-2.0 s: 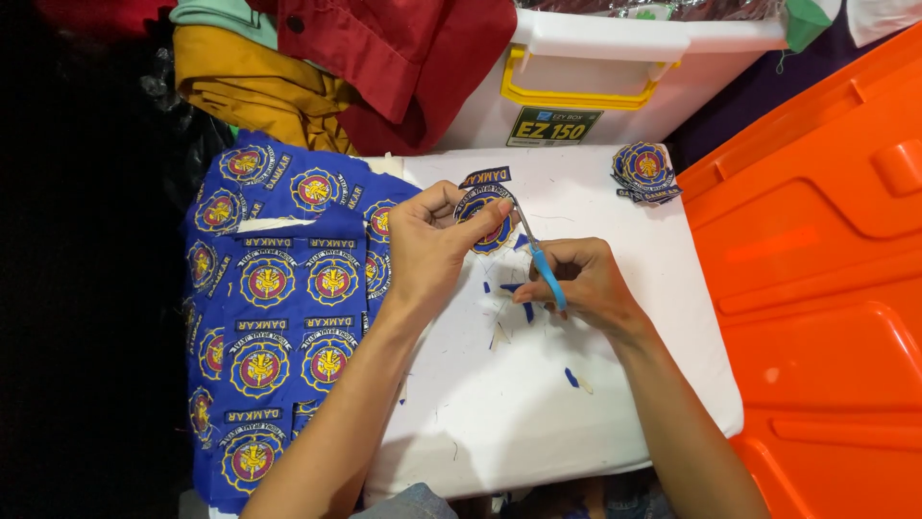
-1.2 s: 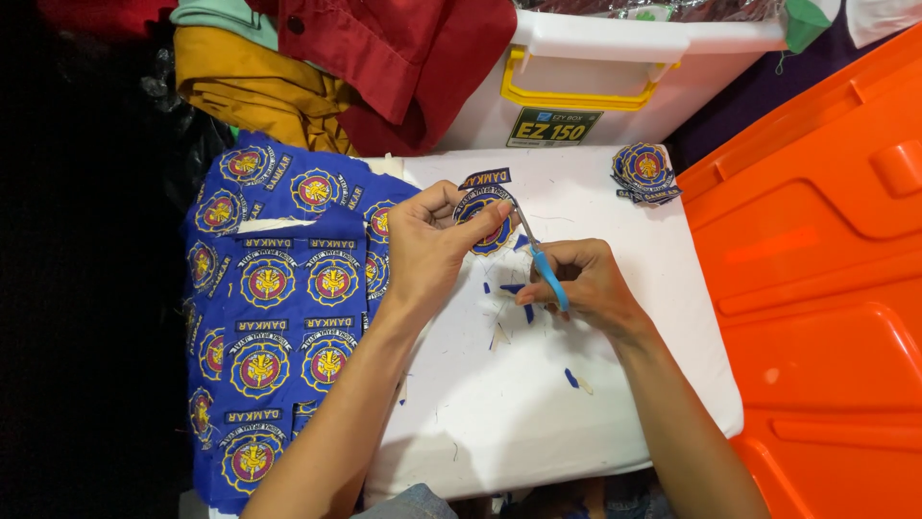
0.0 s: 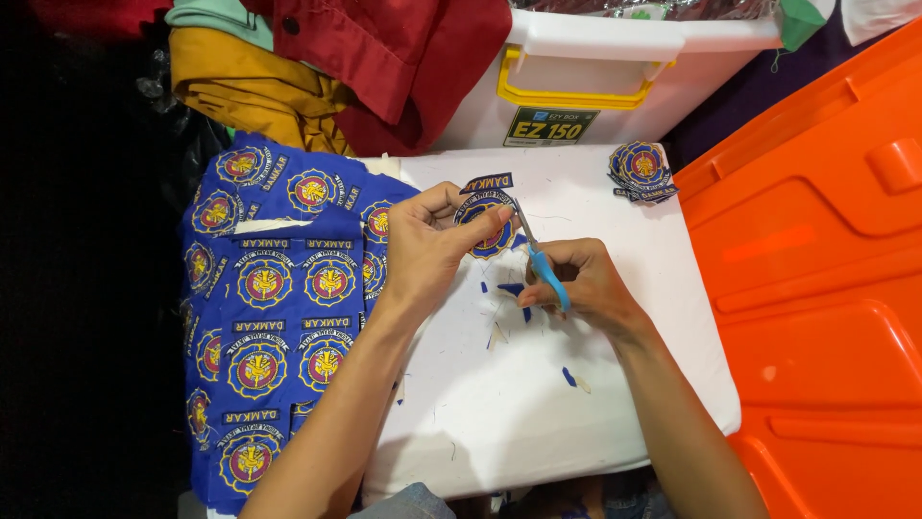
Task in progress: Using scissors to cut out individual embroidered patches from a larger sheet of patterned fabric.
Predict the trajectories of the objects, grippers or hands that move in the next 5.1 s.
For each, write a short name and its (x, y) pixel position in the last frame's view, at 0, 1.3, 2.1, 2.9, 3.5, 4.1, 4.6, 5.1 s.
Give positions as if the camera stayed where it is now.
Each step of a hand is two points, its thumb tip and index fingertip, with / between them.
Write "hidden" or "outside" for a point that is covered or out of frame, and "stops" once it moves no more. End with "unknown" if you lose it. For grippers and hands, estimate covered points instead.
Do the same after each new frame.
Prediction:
blue-handled scissors: (539, 258) (544, 253) (538, 254) (537, 255) (537, 254) (595, 216) (615, 235) (620, 286)
round embroidered DAMKAR patch: (487, 219) (484, 212) (481, 204) (484, 208) (482, 207) (476, 197) (507, 219) (524, 229)
left hand: (515, 212)/(492, 216) (523, 211)/(501, 207) (510, 206)/(492, 214) (520, 214)/(503, 207) (519, 212)/(503, 204) (512, 208)/(498, 202) (519, 217)/(526, 189) (486, 228)/(534, 198)
right hand: (515, 296)/(545, 300) (516, 288)/(549, 293) (513, 291)/(544, 296) (510, 290)/(542, 296) (512, 290)/(543, 295) (561, 238)/(608, 257) (600, 271)/(633, 272) (560, 299)/(589, 303)

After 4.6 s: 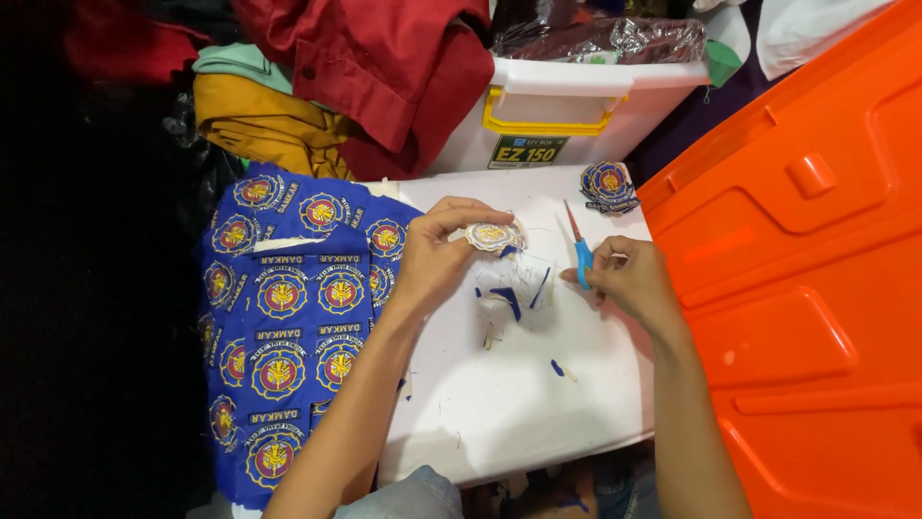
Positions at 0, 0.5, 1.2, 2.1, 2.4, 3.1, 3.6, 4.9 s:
blue-handled scissors: (581, 248) (587, 289) (594, 254) (508, 196) (508, 203) (532, 194) (529, 191) (489, 238)
round embroidered DAMKAR patch: (491, 235) (507, 243) (518, 243) (481, 211) (482, 210) (486, 215) (482, 219) (459, 192)
left hand: (501, 233)/(506, 210) (475, 243)/(514, 217) (507, 250)/(499, 200) (467, 206)/(466, 197) (470, 207)/(471, 199) (470, 212)/(471, 209) (475, 222)/(474, 223) (442, 199)/(450, 200)
right hand: (570, 279)/(598, 279) (539, 302)/(563, 305) (545, 269)/(559, 280) (475, 215)/(503, 219) (479, 217)/(505, 223) (497, 213)/(520, 217) (496, 210)/(524, 216) (489, 257)/(502, 285)

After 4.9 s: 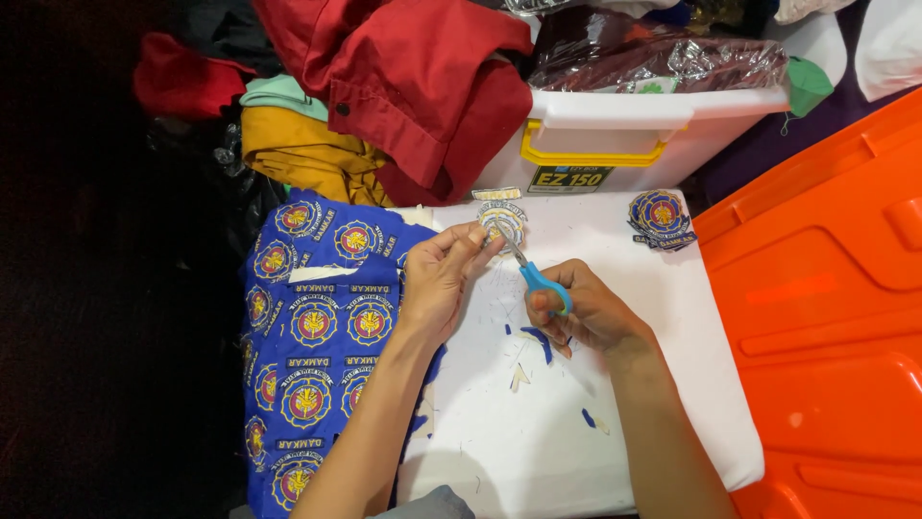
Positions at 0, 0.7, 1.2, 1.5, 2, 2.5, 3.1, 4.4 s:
blue-handled scissors: (530, 272) (617, 219) (620, 217) (611, 222) (604, 225) (592, 229) (573, 238) (564, 236)
round embroidered DAMKAR patch: (501, 221) (569, 238) (565, 239) (540, 246) (538, 257) (535, 242) (534, 232) (523, 234)
left hand: (482, 228)/(491, 228) (549, 294)/(548, 282) (553, 287)/(531, 258) (530, 256)/(526, 238) (522, 246)/(524, 220) (512, 242)/(501, 225) (527, 255)/(521, 238) (514, 253)/(511, 244)
right hand: (529, 296)/(543, 323) (577, 234)/(604, 244) (574, 231)/(602, 246) (563, 235)/(569, 234) (560, 243)/(587, 251) (548, 245)/(577, 255) (530, 246)/(563, 265) (529, 247)/(560, 263)

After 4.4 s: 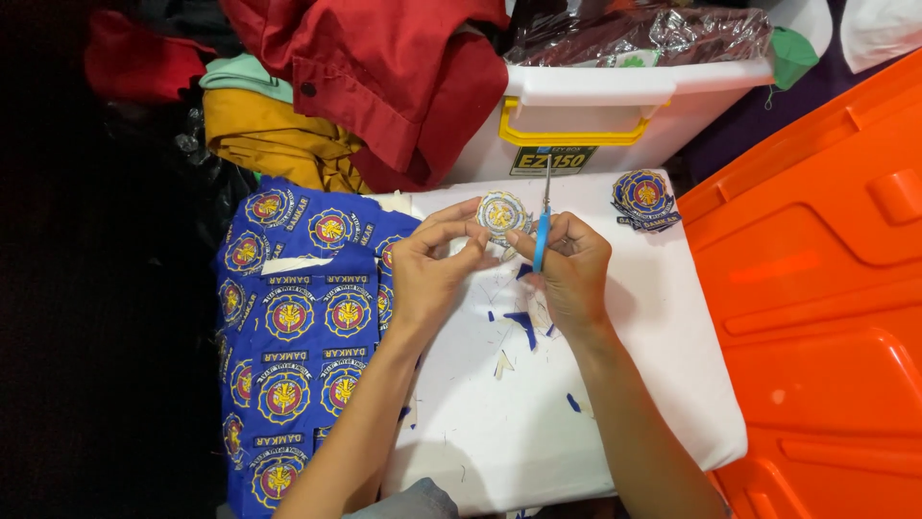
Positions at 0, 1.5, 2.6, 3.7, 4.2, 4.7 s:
blue-handled scissors: (545, 221) (524, 264) (561, 232) (532, 268) (529, 269) (577, 220)
round embroidered DAMKAR patch: (501, 219) (495, 207) (519, 214) (490, 213) (493, 216) (510, 230)
left hand: (492, 239)/(489, 230) (466, 227)/(472, 226) (513, 248)/(498, 219) (481, 232)/(479, 219) (483, 237)/(481, 224) (504, 250)/(504, 239)
right hand: (508, 233)/(541, 248) (523, 288)/(534, 320) (526, 231)/(571, 252) (514, 311)/(545, 316) (518, 305)/(543, 324) (532, 251)/(566, 267)

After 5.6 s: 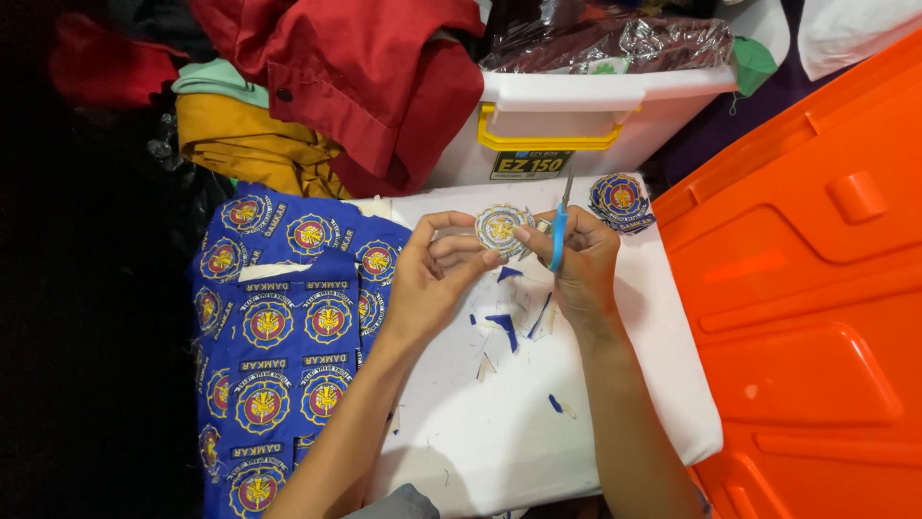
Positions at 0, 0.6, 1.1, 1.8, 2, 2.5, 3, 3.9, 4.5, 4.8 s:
blue-handled scissors: (560, 222) (548, 229) (524, 238) (525, 237) (526, 235) (517, 239) (516, 237) (494, 273) stops
round embroidered DAMKAR patch: (504, 231) (504, 226) (490, 233) (489, 233) (492, 230) (487, 233) (485, 233) (470, 223) stops
left hand: (499, 258)/(474, 218) (485, 243)/(480, 233) (473, 240)/(477, 238) (473, 241)/(471, 240) (472, 240)/(470, 234) (475, 243)/(476, 235) (470, 249)/(465, 238) (449, 233)/(445, 226) stops
right hand: (514, 225)/(549, 246) (504, 237)/(543, 252) (487, 244)/(527, 265) (491, 242)/(526, 264) (492, 239)/(527, 262) (486, 243)/(519, 265) (487, 241)/(521, 266) (475, 308)/(509, 323) stops

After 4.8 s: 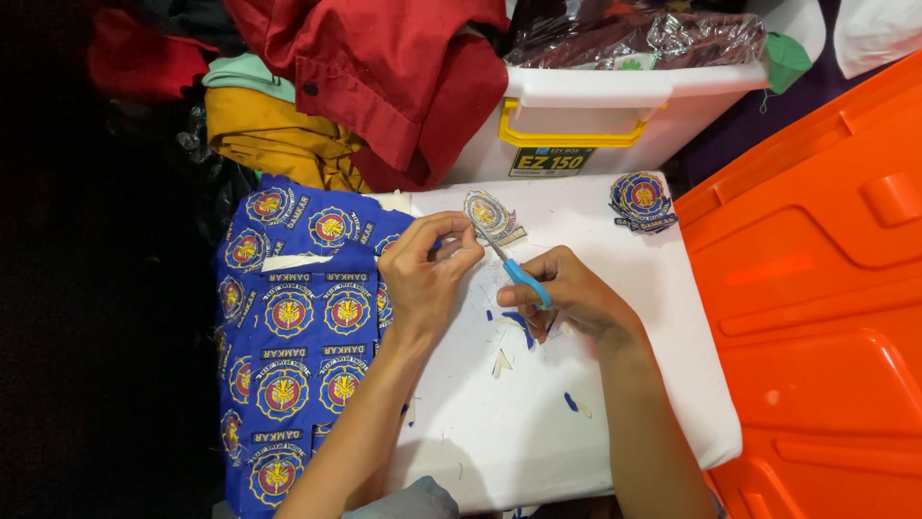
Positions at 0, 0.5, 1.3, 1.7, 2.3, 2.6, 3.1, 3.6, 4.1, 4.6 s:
blue-handled scissors: (513, 268) (511, 266) (541, 224) (544, 226) (552, 226) (563, 221) (512, 269) stops
round embroidered DAMKAR patch: (490, 218) (491, 218) (501, 225) (514, 230) (506, 241) (498, 242) (458, 197) stops
left hand: (468, 230)/(465, 222) (468, 230)/(466, 223) (481, 234)/(476, 229) (495, 246)/(491, 237) (506, 277)/(502, 265) (502, 263)/(497, 254) (463, 217)/(458, 212) stops
right hand: (495, 299)/(525, 317) (492, 298)/(523, 317) (498, 248)/(527, 271) (509, 247)/(541, 258) (516, 248)/(546, 256) (519, 238)/(543, 253) (496, 301)/(526, 320) (494, 293)/(521, 317) stops

